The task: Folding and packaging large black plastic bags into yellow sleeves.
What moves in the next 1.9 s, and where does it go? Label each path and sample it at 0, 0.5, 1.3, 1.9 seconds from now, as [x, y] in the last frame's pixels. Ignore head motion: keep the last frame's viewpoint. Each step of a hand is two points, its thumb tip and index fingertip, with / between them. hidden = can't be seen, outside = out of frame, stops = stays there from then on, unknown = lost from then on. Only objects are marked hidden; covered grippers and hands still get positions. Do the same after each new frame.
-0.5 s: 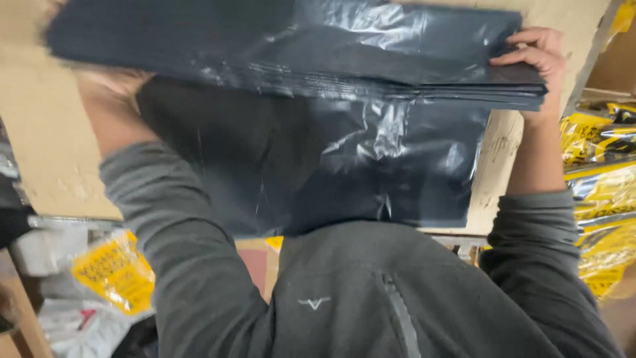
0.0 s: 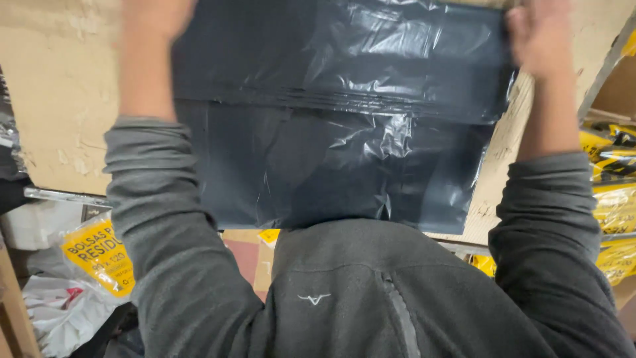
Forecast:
stack of black plastic bags: [333, 109] [326, 83] [311, 116] [324, 126]
right hand: [517, 26]/[521, 5] [559, 45]/[575, 39] [372, 152]/[397, 114] [403, 118]/[445, 87]

